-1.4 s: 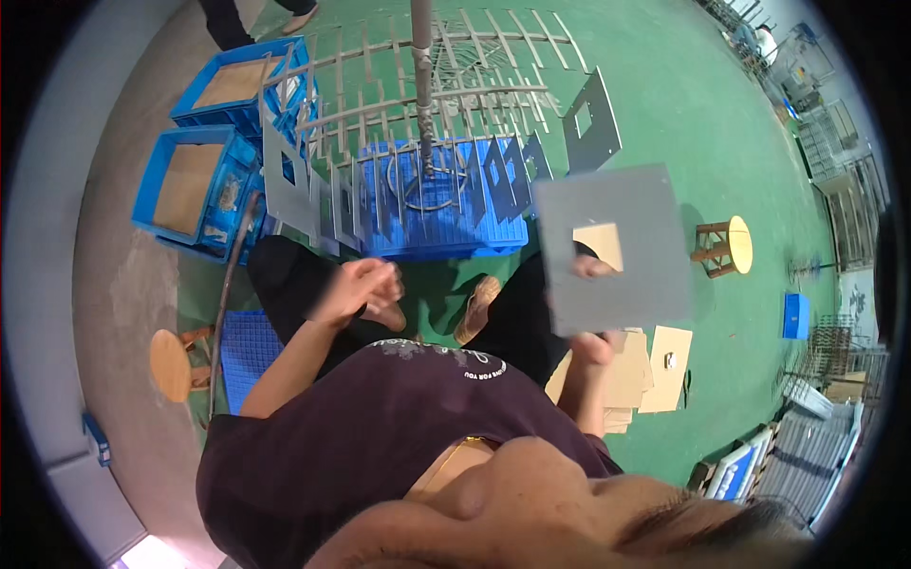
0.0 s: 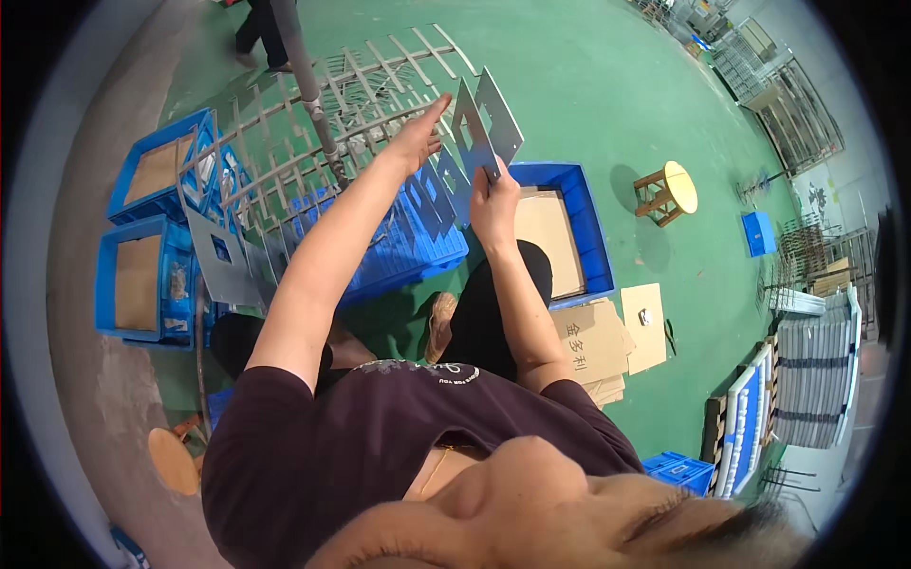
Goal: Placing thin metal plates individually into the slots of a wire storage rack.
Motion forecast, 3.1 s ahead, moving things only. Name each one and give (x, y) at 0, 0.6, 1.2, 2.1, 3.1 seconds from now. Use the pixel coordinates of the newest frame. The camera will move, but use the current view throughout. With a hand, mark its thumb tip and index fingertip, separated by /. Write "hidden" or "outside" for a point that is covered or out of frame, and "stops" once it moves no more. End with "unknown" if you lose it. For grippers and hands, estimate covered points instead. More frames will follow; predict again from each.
left hand: (443, 98)/(453, 122) (446, 71)/(454, 106) (450, 71)/(458, 112) stops

